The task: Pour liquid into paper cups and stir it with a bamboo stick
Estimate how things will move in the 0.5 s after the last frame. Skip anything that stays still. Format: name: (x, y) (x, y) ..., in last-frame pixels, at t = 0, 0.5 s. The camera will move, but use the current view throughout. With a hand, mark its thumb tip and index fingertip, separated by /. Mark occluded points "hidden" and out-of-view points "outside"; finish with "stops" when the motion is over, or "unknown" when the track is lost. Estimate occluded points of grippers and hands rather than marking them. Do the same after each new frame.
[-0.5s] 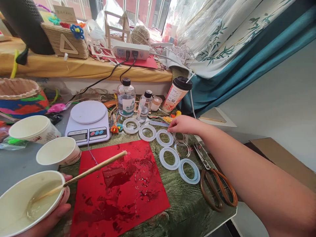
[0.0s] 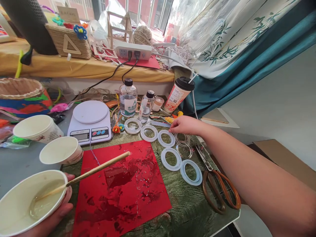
translucent silicone ring mold: (166, 138) (161, 143)
right hand: (169, 132)/(171, 134) (151, 152)/(152, 143)

